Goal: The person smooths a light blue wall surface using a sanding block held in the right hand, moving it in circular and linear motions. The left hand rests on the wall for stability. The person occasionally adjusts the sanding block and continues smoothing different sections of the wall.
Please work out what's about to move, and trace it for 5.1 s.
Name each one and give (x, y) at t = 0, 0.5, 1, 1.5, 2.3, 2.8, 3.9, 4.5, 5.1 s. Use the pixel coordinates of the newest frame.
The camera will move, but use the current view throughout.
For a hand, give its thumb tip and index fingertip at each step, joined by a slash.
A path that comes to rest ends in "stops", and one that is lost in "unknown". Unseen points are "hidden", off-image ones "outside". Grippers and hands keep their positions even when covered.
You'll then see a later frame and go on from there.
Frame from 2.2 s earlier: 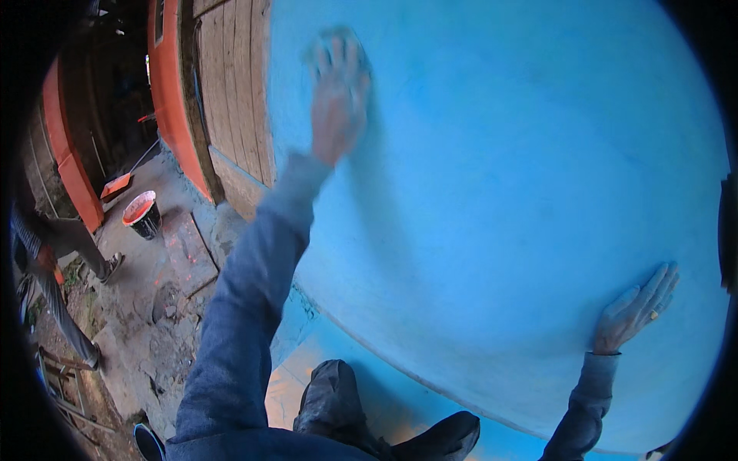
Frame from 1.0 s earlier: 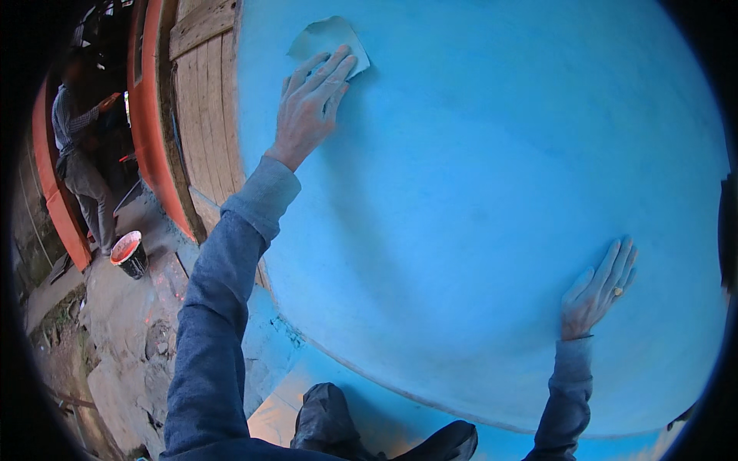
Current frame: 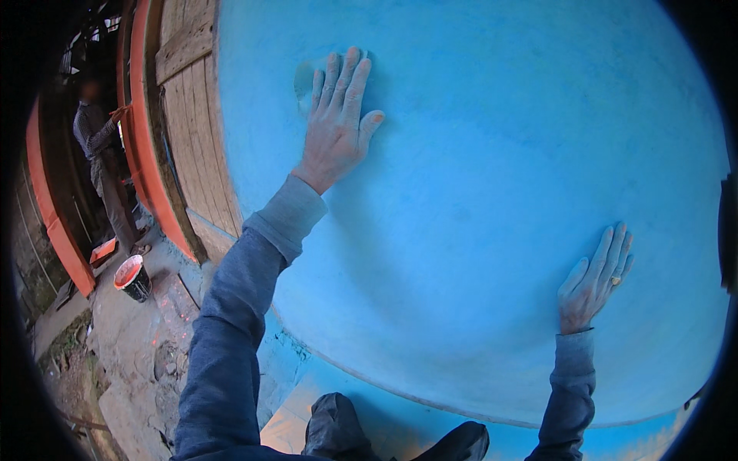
worn sandpaper sheet: (330, 83) (337, 78) (326, 40) (315, 86) (262, 69) (273, 143) (237, 155) (327, 194) (457, 45)
left hand: (379, 106)/(370, 60) (392, 81)/(375, 39) (373, 53)/(365, 17) (349, 89)/(341, 54) (292, 77)/(282, 50) (297, 144)/(287, 116) (257, 147)/(245, 132) (365, 192)/(345, 157) (504, 77)/(501, 29)

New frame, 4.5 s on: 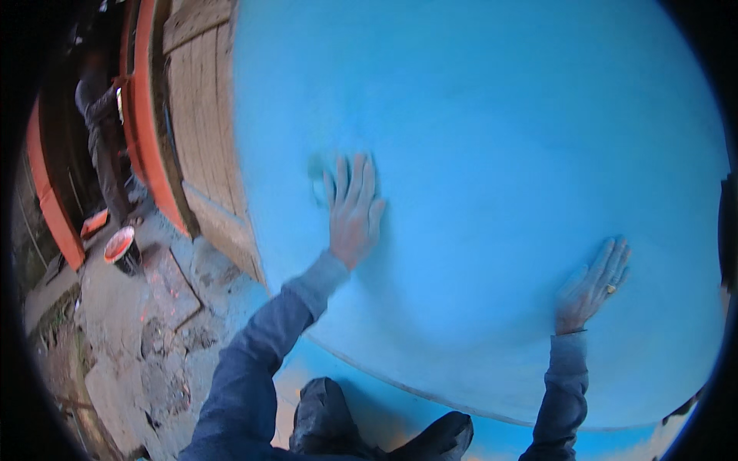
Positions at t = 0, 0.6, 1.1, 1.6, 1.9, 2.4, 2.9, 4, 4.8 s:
worn sandpaper sheet: (339, 179) (490, 48) outside outside (552, 114) (581, 106) (606, 113) (656, 66) (578, 331)
left hand: (377, 180)/(362, 143) (531, 86)/(534, 39) (523, 30)/outside (530, 29)/outside (568, 180)/(595, 142) (588, 153)/(615, 129) (605, 154)/(634, 133) (671, 120)/(688, 104) (569, 347)/(593, 344)
right hand: (589, 265)/(613, 240) (572, 266)/(597, 240) unknown

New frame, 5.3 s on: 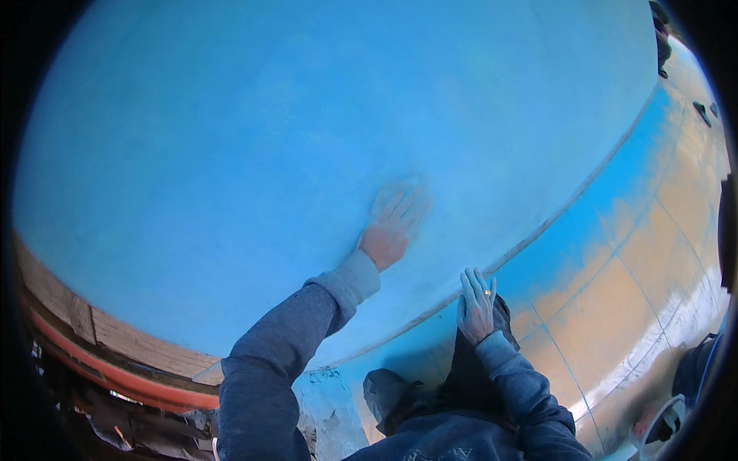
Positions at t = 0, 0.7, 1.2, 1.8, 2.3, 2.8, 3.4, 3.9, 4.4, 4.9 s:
worn sandpaper sheet: (398, 199) (452, 239) (463, 257) (455, 260) (481, 249) (465, 264) (511, 186) (505, 211) (460, 183) (426, 228)
left hand: (409, 210)/(421, 182) (446, 244)/(447, 234) (435, 253)/(444, 250) (429, 254)/(434, 247) (451, 277)/(447, 272) (445, 261)/(441, 271) (497, 182)/(494, 192) (489, 203)/(484, 210) (442, 188)/(445, 194) (438, 237)/(453, 245)
right hand: (466, 299)/(467, 274) (481, 297)/(482, 281) (485, 270)/(474, 255) (481, 261)/(474, 245) (484, 282)/(483, 270) (469, 290)/(464, 264) (548, 273)/(538, 237) (624, 229)/(630, 159) (551, 288)/(556, 278) (486, 255)/(486, 233)

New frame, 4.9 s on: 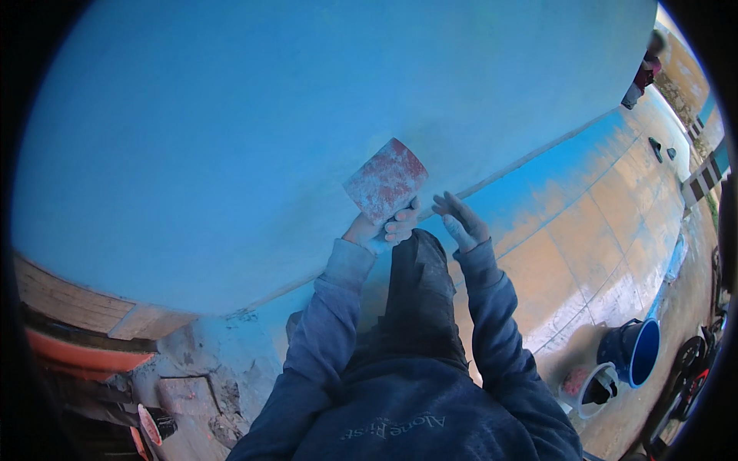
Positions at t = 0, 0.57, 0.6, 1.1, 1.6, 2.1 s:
worn sandpaper sheet: (385, 180) (403, 221) (404, 222) (393, 221) (397, 216) (399, 186)
left hand: (399, 193)/(414, 204) (360, 186)/(371, 179) (366, 190)/(375, 182) (374, 214)/(374, 219) (369, 215)/(368, 230) (379, 190)/(369, 199)
right hand: (446, 220)/(444, 196) (420, 211)/(409, 191) (418, 211)/(408, 191) (419, 224)/(422, 218) (427, 238)/(429, 237) (453, 205)/(454, 168)

